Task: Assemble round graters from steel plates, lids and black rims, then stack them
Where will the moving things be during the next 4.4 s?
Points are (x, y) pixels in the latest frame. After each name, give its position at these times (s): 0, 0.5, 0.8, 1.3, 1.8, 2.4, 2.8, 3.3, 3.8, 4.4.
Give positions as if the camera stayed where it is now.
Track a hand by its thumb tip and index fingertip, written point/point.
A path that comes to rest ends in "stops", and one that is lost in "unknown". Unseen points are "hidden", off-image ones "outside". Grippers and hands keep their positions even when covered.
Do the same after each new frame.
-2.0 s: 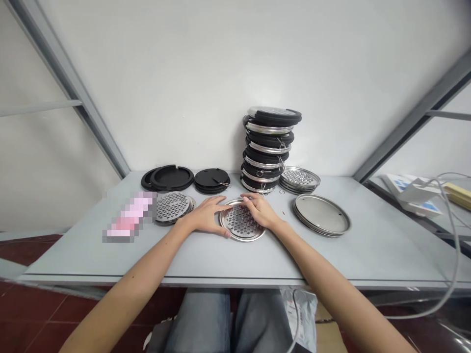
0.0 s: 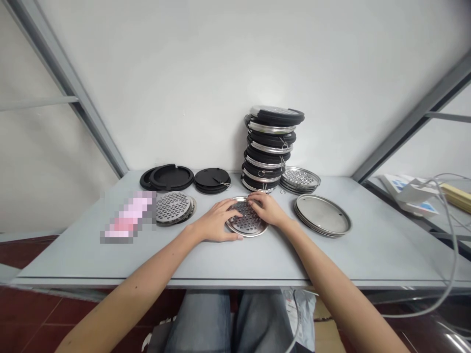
left hand: (241, 241)/(244, 217) (241, 240)/(243, 216) (241, 240)/(243, 217) (243, 236)/(242, 214) (243, 235)/(242, 213) (239, 232)/(239, 211) (236, 239)/(240, 217) (239, 241)/(241, 221) (238, 233)/(241, 216) (239, 246)/(240, 202)
right hand: (251, 202)/(245, 202) (249, 202)/(245, 201) (245, 211)/(243, 196) (237, 223)/(236, 197) (237, 225)/(240, 196) (245, 208)/(245, 195) (254, 202)/(248, 200) (256, 208)/(251, 211) (254, 208)/(251, 211) (249, 209)/(244, 201)

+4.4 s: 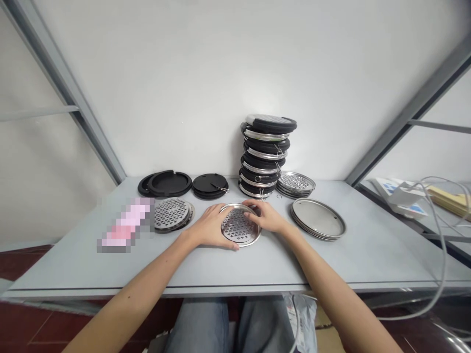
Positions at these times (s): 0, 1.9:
round steel plate with mesh insert: (239, 225) (235, 213)
left hand: (238, 252)/(237, 207) (232, 230)/(228, 205)

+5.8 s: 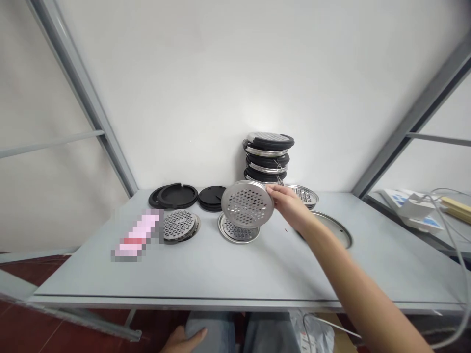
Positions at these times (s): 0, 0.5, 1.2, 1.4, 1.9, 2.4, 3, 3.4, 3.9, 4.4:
perforated steel lid: (247, 204) (242, 215) (241, 214) (240, 219) (240, 221) stops
right hand: (266, 189)/(263, 194) (257, 204)/(253, 201) (259, 203)/(255, 199) (256, 206)/(251, 205) (252, 210)/(249, 208) (251, 212)/(248, 216) (248, 216)/(250, 222) (248, 215)/(249, 220) (249, 216)/(248, 216) (248, 217)/(247, 212)

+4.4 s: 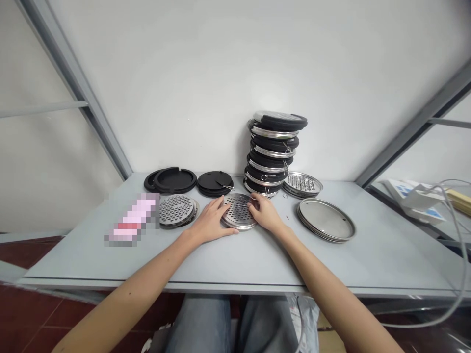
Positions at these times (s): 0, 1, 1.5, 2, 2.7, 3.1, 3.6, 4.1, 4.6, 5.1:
round steel plate with mesh insert: hidden (241, 200) (239, 201) (250, 208) (245, 212) (225, 187) (243, 197) (238, 202) stops
perforated steel lid: (239, 211) (240, 194) (239, 195) hidden hidden hidden hidden hidden (242, 191) (239, 193)
left hand: (237, 234)/(231, 204) (226, 201)/(228, 197) (228, 204)/(229, 196) (242, 224)/(245, 215) (243, 224)/(246, 210) (216, 190)/(219, 186) (232, 200)/(238, 208) (223, 194)/(229, 197) (229, 202)/(225, 188) (227, 203)/(227, 194)
right hand: (250, 204)/(248, 199) (261, 190)/(250, 191) (253, 203)/(252, 191) (267, 196)/(260, 192) (260, 190)/(249, 195) (247, 202)/(241, 200) (261, 187)/(253, 190) (253, 194)/(245, 195) (255, 200)/(252, 189) (248, 201)/(249, 187)

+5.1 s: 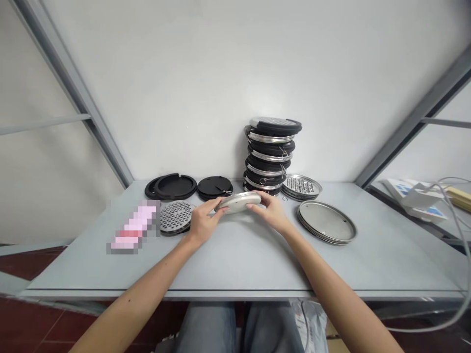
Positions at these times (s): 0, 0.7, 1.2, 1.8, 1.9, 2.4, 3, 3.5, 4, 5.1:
round steel plate with mesh insert: (238, 204) (241, 209) (241, 209) (243, 218) hidden hidden hidden hidden hidden hidden
perforated steel lid: (238, 197) (241, 204) (241, 205) (242, 212) (241, 212) (239, 211) (241, 218) (247, 220) (251, 218) (253, 218)
left hand: (226, 208)/(226, 198) (230, 212)/(231, 203) (231, 214)/(232, 207) (236, 226)/(239, 209) (235, 224)/(237, 208) (233, 223)/(235, 208) (237, 234)/(236, 211) (238, 232)/(237, 210) (218, 206)/(226, 195) (164, 197)/(167, 194)
right hand: (247, 205)/(248, 191) (248, 213)/(248, 203) (249, 209)/(244, 203) (253, 220)/(247, 210) (253, 222)/(246, 211) (248, 219)/(243, 210) (244, 218)/(241, 216) (243, 216)/(241, 208) (248, 218)/(247, 205) (250, 216)/(247, 206)

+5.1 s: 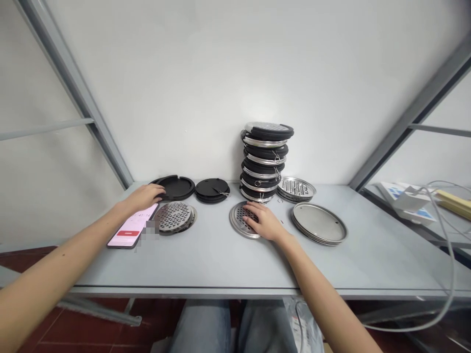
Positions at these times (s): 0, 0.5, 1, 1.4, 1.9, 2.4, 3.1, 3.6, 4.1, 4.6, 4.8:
perforated steel lid: (248, 219) (248, 219) (255, 222) (257, 223) (259, 223) (264, 225) (249, 211) (237, 223) (235, 221) stops
black plastic rim tray: (173, 186) (169, 184) (184, 198) (202, 217) (216, 222) (218, 220) (224, 219) (220, 221) stops
right hand: (245, 217)/(243, 207) (245, 217)/(243, 207) (254, 210)/(251, 210) (255, 209)/(254, 210) (258, 211)/(259, 204) (257, 209)/(265, 203) (265, 193)/(264, 195) (250, 206)/(248, 208) (246, 211)/(242, 205) (237, 223)/(233, 209) (235, 222)/(230, 209)

